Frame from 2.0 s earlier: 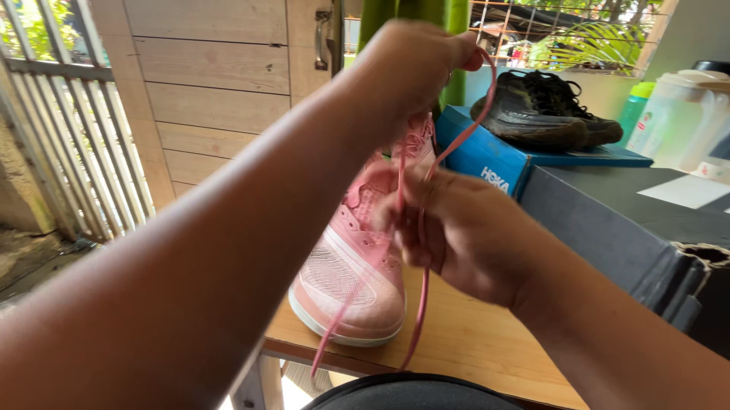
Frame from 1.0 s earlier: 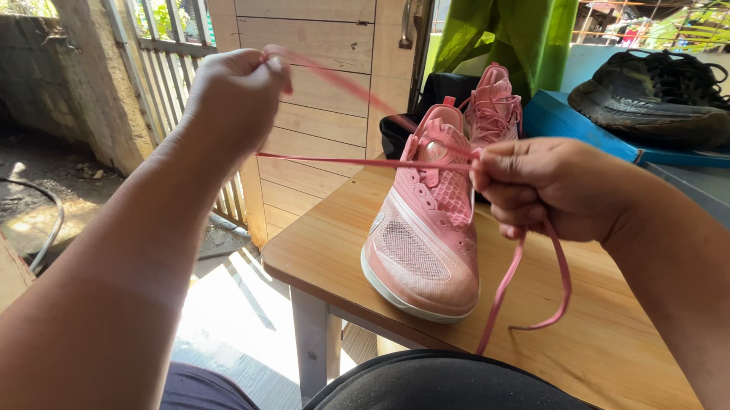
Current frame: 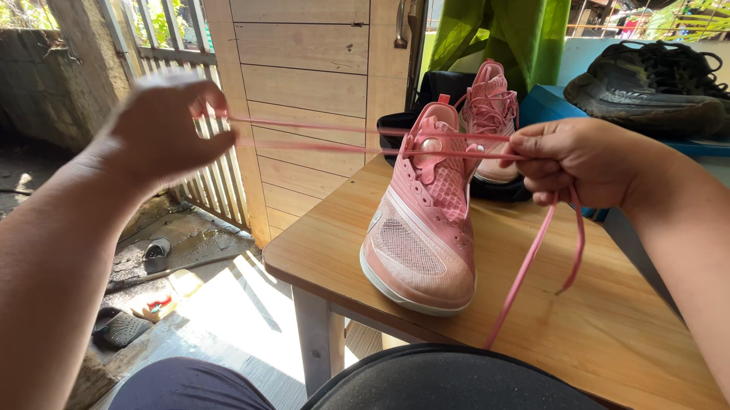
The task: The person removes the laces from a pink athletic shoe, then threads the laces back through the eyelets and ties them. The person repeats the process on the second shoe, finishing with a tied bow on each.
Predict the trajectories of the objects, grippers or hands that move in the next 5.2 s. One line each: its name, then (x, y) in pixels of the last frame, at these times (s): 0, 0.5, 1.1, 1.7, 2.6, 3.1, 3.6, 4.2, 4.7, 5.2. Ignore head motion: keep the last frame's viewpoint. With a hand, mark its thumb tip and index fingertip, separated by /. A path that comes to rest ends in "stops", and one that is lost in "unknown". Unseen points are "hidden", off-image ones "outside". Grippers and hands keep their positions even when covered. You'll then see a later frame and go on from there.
pink shoelace: (456, 145) (449, 179) (466, 177) (439, 160) (428, 148) (432, 156) (446, 151) (460, 154) (461, 136) (376, 106)
left hand: (233, 128)/(214, 118) (184, 152)/(200, 164) (313, 194)/(285, 100) (357, 166)/(364, 166) (366, 133)/(356, 145) (396, 146)/(393, 150) (430, 152)/(419, 163) (446, 160)/(429, 182) (465, 175)/(432, 158) (367, 77)/(378, 83)
right hand: (512, 137)/(504, 164) (496, 170)/(489, 193) (485, 163)/(478, 187) (466, 160)/(459, 186) (451, 145)/(442, 171) (455, 152)/(448, 173) (463, 144)/(460, 168) (486, 108)/(470, 120) (488, 111)/(466, 111) (442, 153)/(388, 138)

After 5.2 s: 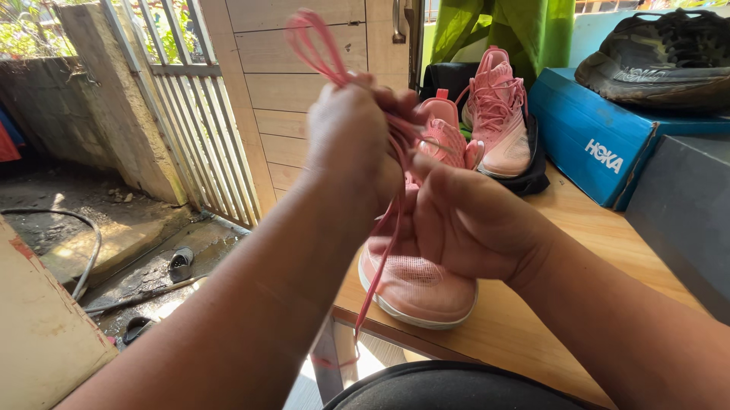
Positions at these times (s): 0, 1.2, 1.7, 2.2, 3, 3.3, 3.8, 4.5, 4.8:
pink athletic shoe: (408, 228) (408, 228) (408, 228) (408, 228) (408, 228) (408, 228) (408, 228) (443, 229) (439, 226)
pink shoelace: (371, 114) (464, 158) (483, 174) (431, 170) (492, 157) (462, 185) (461, 165) (437, 129) (436, 136)
left hand: (359, 84)/(371, 89) (458, 167)/(427, 196) (481, 223)/(466, 240) (439, 162)/(453, 173) (421, 206)/(428, 230) (384, 137)/(389, 151) (428, 116)/(419, 117) (443, 194)/(436, 203) (460, 206)/(436, 179)
right hand: (440, 164)/(381, 151) (498, 102)/(481, 131) (514, 99)/(498, 117) (449, 129)/(395, 144) (492, 112)/(475, 123) (461, 136)/(426, 157) (453, 139)/(447, 160) (425, 147)/(423, 152) (424, 163)/(420, 164)

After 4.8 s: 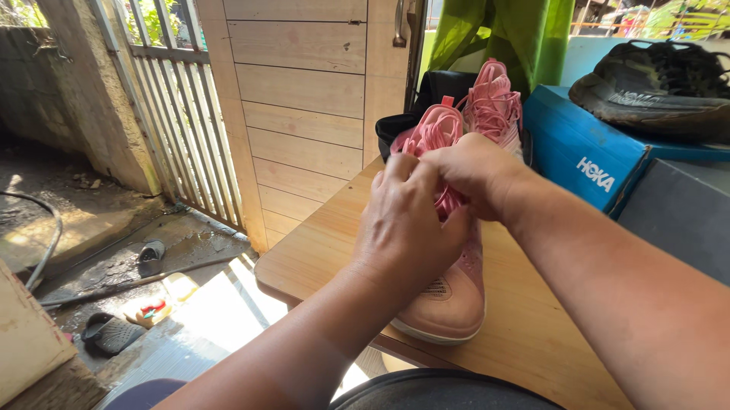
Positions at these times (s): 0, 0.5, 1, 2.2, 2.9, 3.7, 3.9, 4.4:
pink athletic shoe: (443, 233) (453, 237) (446, 234) (430, 214) (449, 93) (437, 121) (438, 111) (432, 112)
pink shoelace: (437, 142) (439, 153) (425, 151) (432, 145) (444, 64) (435, 94) (433, 83) (433, 89)
left hand: (462, 215)/(438, 186) (469, 220)/(449, 184) (448, 212)/(437, 209) (400, 268)/(386, 261) (430, 141)/(424, 144) (434, 171)/(404, 155) (460, 123)/(444, 100) (502, 180)/(477, 177)
right hand: (423, 168)/(419, 169) (447, 170)/(440, 176) (438, 196)/(436, 190) (455, 301)/(440, 227) (463, 136)/(458, 119) (441, 172)/(442, 156) (503, 147)/(510, 143) (505, 178)/(513, 188)

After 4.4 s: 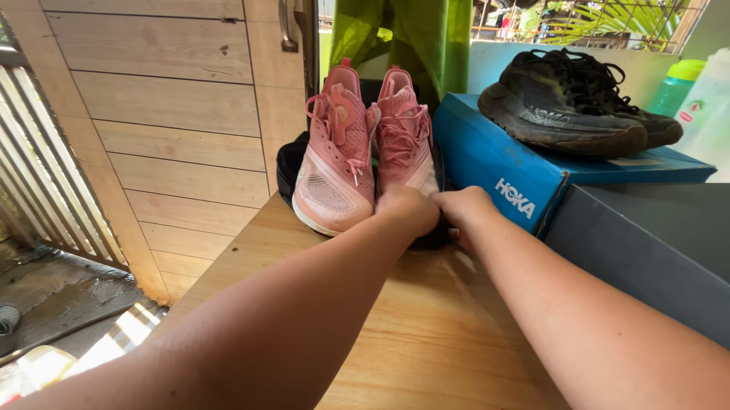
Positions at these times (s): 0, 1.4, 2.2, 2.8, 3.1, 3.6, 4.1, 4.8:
pink athletic shoe: (404, 139) (425, 142) (419, 160) hidden hidden outside outside outside
pink shoelace: (401, 133) (437, 115) (418, 113) (380, 250) (365, 343) (340, 278) (335, 319) (334, 300)
left hand: (425, 198)/(399, 195) (417, 164)/(414, 167) (380, 175)/(387, 193) (354, 381)/(362, 390) outside (309, 379)/(260, 403) (357, 213)/(346, 208) (238, 140)/(236, 152)
right hand: (428, 200)/(436, 208) (429, 172)/(427, 178) (471, 143)/(461, 159) (418, 221)/(385, 197) (400, 257)/(352, 224) (412, 224)/(400, 193) (365, 232)/(390, 197) (392, 230)/(420, 213)

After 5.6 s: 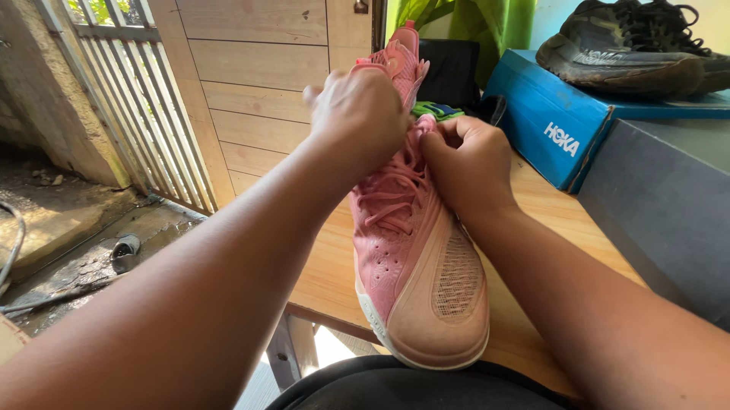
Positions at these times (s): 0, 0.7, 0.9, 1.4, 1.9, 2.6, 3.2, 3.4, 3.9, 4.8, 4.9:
pink shoelace: (394, 191) (387, 187) (386, 187) (381, 184) (393, 179) (388, 185) (392, 187) (393, 190) (379, 184) (385, 186) (380, 181)
left hand: (413, 122)/(398, 118) (321, 74)/(330, 88) (236, 83)/(243, 93) (312, 139)/(304, 136) (357, 142)/(316, 145) (336, 162)/(347, 167) (338, 133)/(338, 158) (327, 129)/(336, 150) (327, 138)/(338, 157) (319, 143)/(331, 161) (320, 143)/(330, 161)
right hand: (422, 126)/(428, 142) (426, 127)/(435, 132) (424, 125)/(427, 119) (405, 135)/(419, 119) (429, 93)/(467, 55) (366, 138)/(368, 116) (351, 140)/(351, 131) (350, 135)/(355, 123) (370, 111)/(374, 109) (569, 87)/(604, 77) (554, 95)/(601, 75)

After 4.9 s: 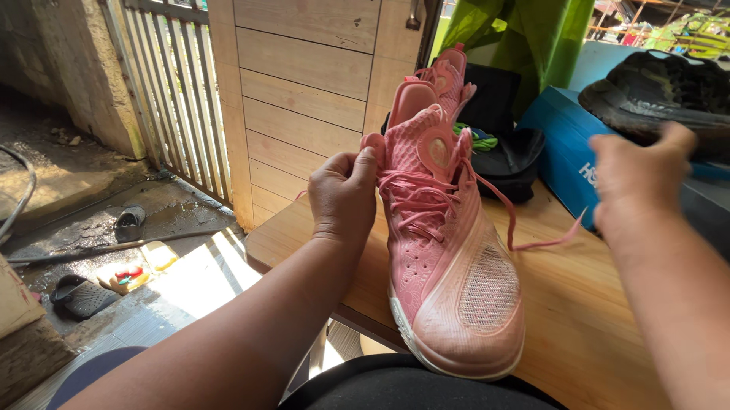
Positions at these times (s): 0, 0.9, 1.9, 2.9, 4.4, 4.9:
pink shoelace: (420, 200) (420, 200) (420, 200) (449, 197) (422, 198) (440, 195)
left hand: (370, 150)/(375, 169) (387, 137)/(382, 148) (427, 103)/(428, 91) (439, 204)/(439, 198) (410, 209)/(360, 194) (371, 276)/(385, 222)
right hand: (599, 139)/(647, 127) (481, 149)/(480, 169) (484, 154)/(479, 165) (494, 187)/(494, 185) (491, 203)/(484, 210) (520, 188)/(511, 179)

